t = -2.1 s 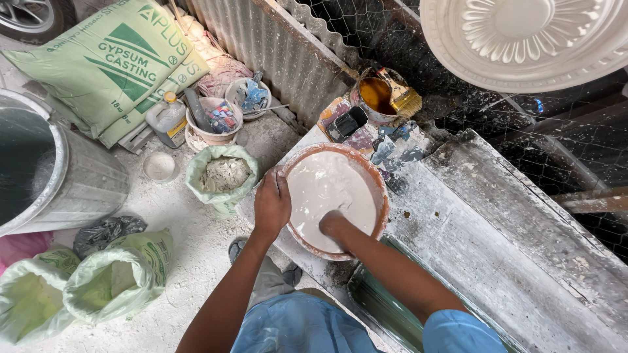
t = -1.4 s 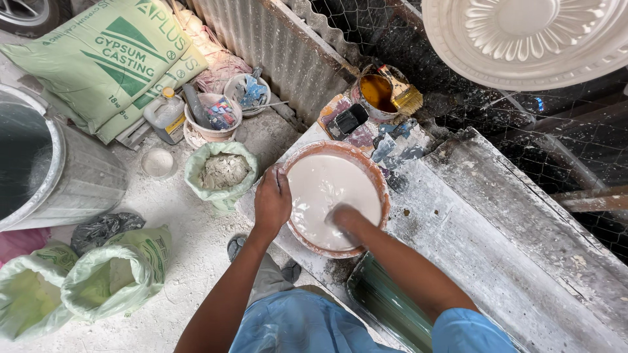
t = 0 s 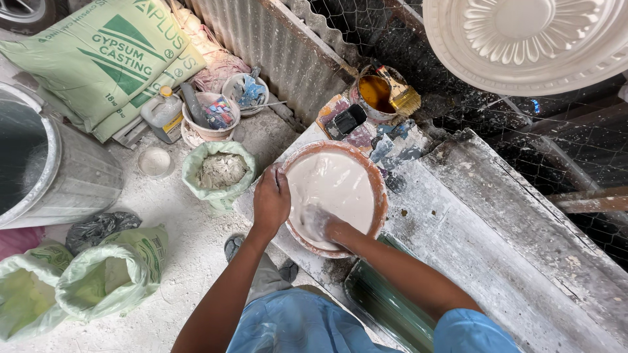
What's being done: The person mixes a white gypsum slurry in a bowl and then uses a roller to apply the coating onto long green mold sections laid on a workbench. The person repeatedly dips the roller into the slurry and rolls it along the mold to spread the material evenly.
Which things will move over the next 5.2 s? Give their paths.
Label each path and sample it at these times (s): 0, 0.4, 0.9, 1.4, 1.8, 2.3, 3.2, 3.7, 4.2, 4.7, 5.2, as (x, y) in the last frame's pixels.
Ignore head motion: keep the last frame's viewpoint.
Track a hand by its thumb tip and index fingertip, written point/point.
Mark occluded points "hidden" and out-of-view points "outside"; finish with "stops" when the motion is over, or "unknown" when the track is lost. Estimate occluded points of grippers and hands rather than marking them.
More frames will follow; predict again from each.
right hand: (309, 227)/(312, 229) (304, 226)/(309, 216) (314, 221)/(320, 208) (303, 212)/(309, 198) (303, 227)/(308, 215) (310, 209)/(313, 196) (311, 200)/(322, 185) (304, 218)/(312, 218) (306, 204)/(315, 200) (300, 205)/(299, 194) (324, 213)/(331, 207)

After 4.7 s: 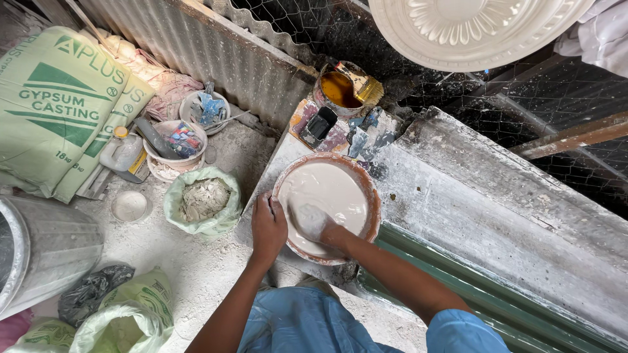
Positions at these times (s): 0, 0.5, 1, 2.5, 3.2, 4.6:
right hand: (299, 225)/(295, 214) (323, 223)/(327, 216) (305, 222)/(310, 220) (299, 233)/(301, 231) (319, 243)/(320, 239) (313, 220)/(307, 210)

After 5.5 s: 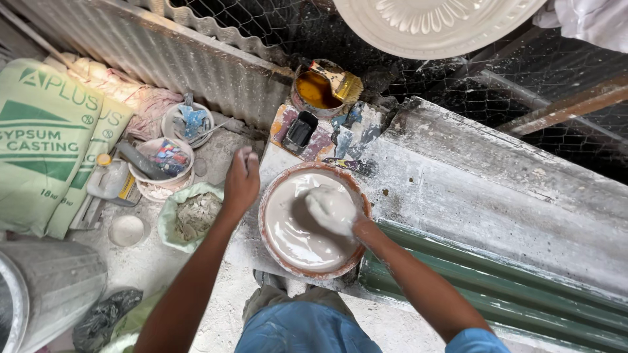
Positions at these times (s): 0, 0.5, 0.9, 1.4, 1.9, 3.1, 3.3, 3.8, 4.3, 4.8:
small black plastic scoop: (300, 131) (303, 133) (284, 127) (344, 212) (342, 226) (370, 210) (420, 219) (410, 228) (370, 221) (367, 220)
left hand: (253, 159)/(248, 152) (292, 137)/(290, 138) (259, 132)/(257, 126) (319, 214)/(301, 194) (330, 231)/(322, 211) (332, 213)/(329, 194) (383, 222)/(374, 199) (388, 228)/(382, 212) (349, 222)/(335, 206) (345, 223)/(334, 208)
right hand: (314, 204)/(316, 203) (345, 200)/(346, 208) (336, 207)/(346, 213) (425, 239)/(421, 238) (490, 275)/(486, 275) (510, 296)/(507, 293) (518, 306)/(515, 303) (543, 323)/(540, 320) (548, 330)/(545, 327) (523, 320)/(520, 317)

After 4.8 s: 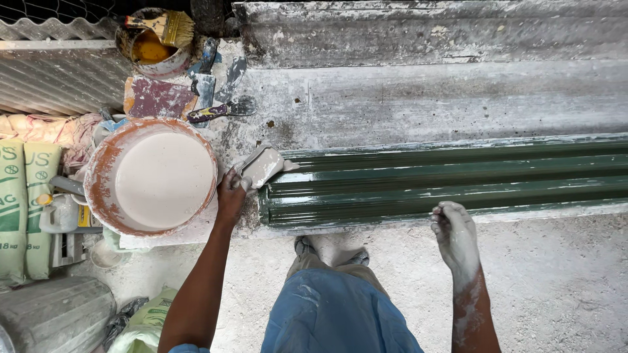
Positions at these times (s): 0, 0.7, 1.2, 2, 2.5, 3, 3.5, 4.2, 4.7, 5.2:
small black plastic scoop: (262, 168) (303, 151) (367, 145) (517, 126) (623, 104) outside outside outside outside outside
left hand: (248, 179)/(239, 168) (289, 157)/(282, 145) (355, 149)/(351, 133) (510, 129)/(498, 117) (610, 115)/(602, 99) outside outside outside outside outside
right hand: (447, 207)/(443, 206) (445, 206)/(441, 205) (491, 214)/(486, 212) outside outside outside outside outside outside outside

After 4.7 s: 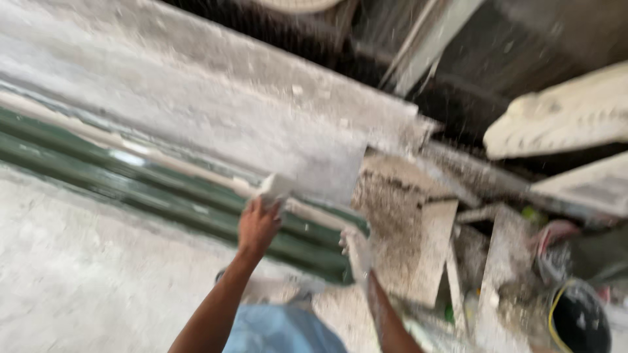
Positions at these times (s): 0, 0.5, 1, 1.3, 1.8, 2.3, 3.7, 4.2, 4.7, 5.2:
small black plastic scoop: (274, 189) (177, 166) (92, 170) (19, 170) outside outside outside outside outside outside
left hand: (283, 221)/(283, 202) (207, 194)/(199, 174) (114, 194)/(98, 169) (36, 197)/(23, 172) outside outside outside outside outside outside
right hand: (348, 234)/(343, 235) (276, 196)/(273, 192) (183, 173)/(181, 170) (131, 168)/(131, 166) (27, 143)/(25, 139) outside outside outside outside outside

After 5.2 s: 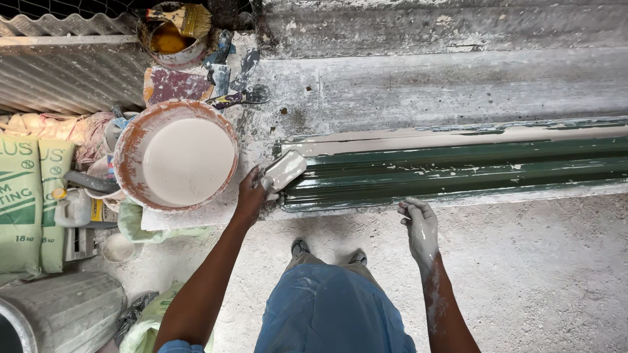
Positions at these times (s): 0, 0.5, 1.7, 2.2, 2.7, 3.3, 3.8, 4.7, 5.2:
small black plastic scoop: (284, 171) (277, 173) (372, 150) (472, 142) (553, 133) outside outside outside outside
left hand: (268, 178)/(263, 166) (264, 181)/(253, 170) (361, 156)/(348, 140) (464, 149)/(457, 131) (545, 145)/(532, 127) outside outside outside outside
right hand: (411, 206)/(408, 201) (403, 196)/(399, 190) (461, 185)/(458, 180) (549, 181)/(544, 176) outside outside outside outside outside

